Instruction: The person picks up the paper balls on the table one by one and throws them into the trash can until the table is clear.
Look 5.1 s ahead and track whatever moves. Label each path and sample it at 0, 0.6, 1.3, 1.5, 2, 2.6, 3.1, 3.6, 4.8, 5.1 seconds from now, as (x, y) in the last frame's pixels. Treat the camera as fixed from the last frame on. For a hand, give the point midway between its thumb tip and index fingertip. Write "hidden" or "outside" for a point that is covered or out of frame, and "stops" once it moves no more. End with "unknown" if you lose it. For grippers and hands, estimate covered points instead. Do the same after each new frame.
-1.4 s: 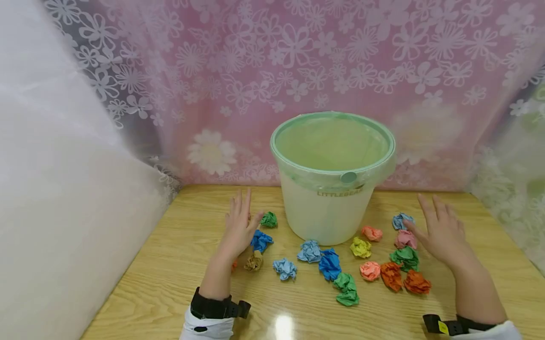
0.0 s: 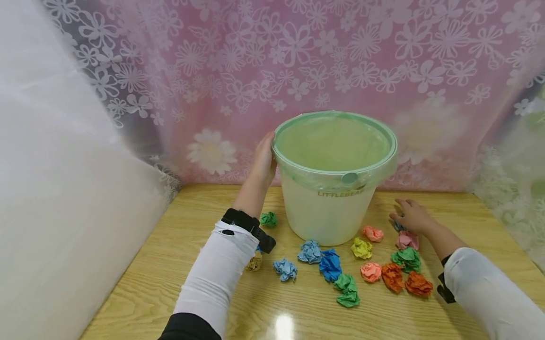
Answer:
light blue paper ball: (399, 227) (396, 219) (401, 217) (403, 216) (409, 207) (424, 175) (432, 130) (398, 106) (336, 137) (334, 142)
left hand: (277, 132) (287, 139) stops
right hand: (395, 207) (393, 214) (398, 219) (400, 219) (405, 211) (416, 177) (421, 131) (388, 105) (329, 139) (329, 144)

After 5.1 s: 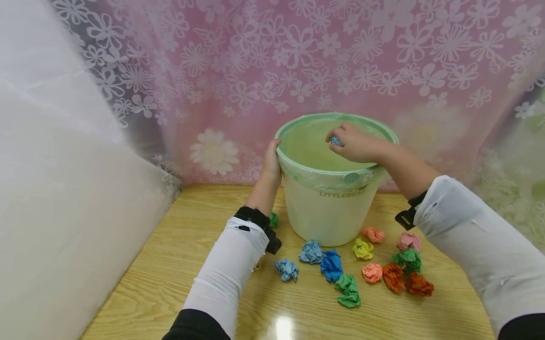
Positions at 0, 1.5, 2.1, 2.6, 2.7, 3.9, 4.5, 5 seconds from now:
green paper ball: (408, 261) (408, 261) (408, 261) (408, 261) (408, 261) (408, 261) (411, 267) (418, 275)
dark orange paper ball: (420, 285) (420, 285) (420, 285) (420, 285) (420, 285) (420, 285) (420, 291) (428, 298)
right hand: (331, 145) (350, 117) (395, 114) (423, 145) (422, 153) (400, 226) (395, 236) (395, 242)

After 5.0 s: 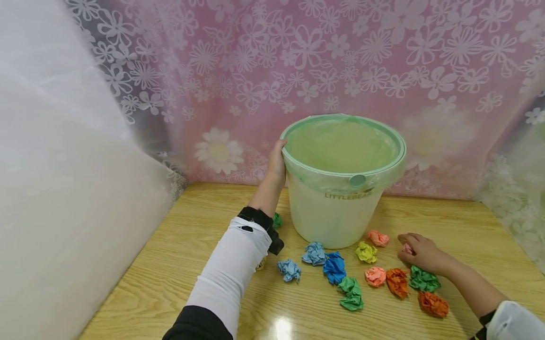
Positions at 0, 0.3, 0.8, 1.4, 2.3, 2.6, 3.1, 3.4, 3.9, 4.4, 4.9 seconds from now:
pink paper ball: (408, 249) (408, 249) (410, 248) (411, 246) (426, 234) (426, 222) (435, 191) (436, 170) (436, 125) (392, 113) (356, 136)
right hand: (400, 246) (402, 248) (406, 247) (411, 249) (426, 242) (425, 228) (430, 198) (432, 177) (429, 133) (387, 119) (353, 140)

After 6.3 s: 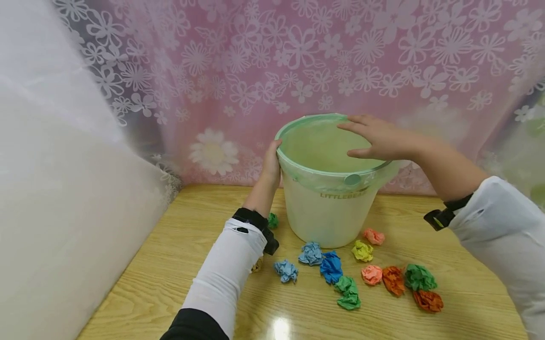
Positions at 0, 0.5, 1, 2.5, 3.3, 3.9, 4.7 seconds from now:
coral paper ball: (373, 237) (373, 237) (373, 237) (373, 237) (374, 238) (376, 241) (386, 239)
right hand: (345, 142) (369, 127) (408, 124) (381, 226) (369, 238) (372, 246) (381, 244)

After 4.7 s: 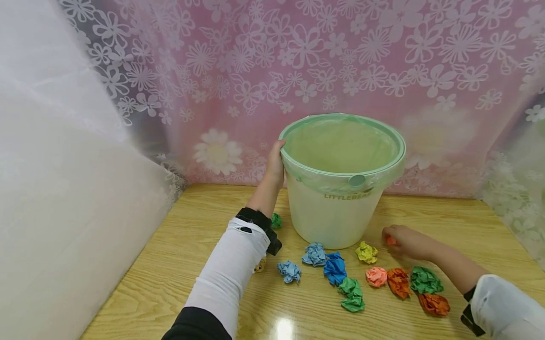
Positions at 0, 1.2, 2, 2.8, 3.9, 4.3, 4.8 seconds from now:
coral paper ball: (391, 241) (418, 215) (426, 167) (388, 135) hidden hidden hidden
right hand: (386, 246) (414, 224) (418, 176) (377, 140) (352, 154) (354, 151) (384, 144)

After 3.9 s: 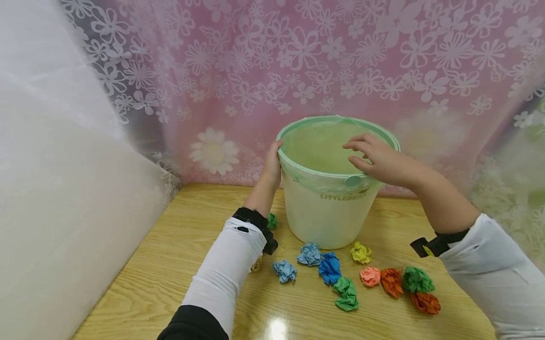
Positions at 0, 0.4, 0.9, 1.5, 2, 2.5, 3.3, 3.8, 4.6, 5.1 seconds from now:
green paper ball: (418, 280) (418, 280) (418, 280) (418, 280) (418, 280) (418, 280) (418, 280) (411, 278) (416, 266) (422, 258)
right hand: (349, 155) (350, 153) (379, 146) (403, 172) (406, 206) (408, 258) (399, 279) (403, 279) (409, 270) (417, 262)

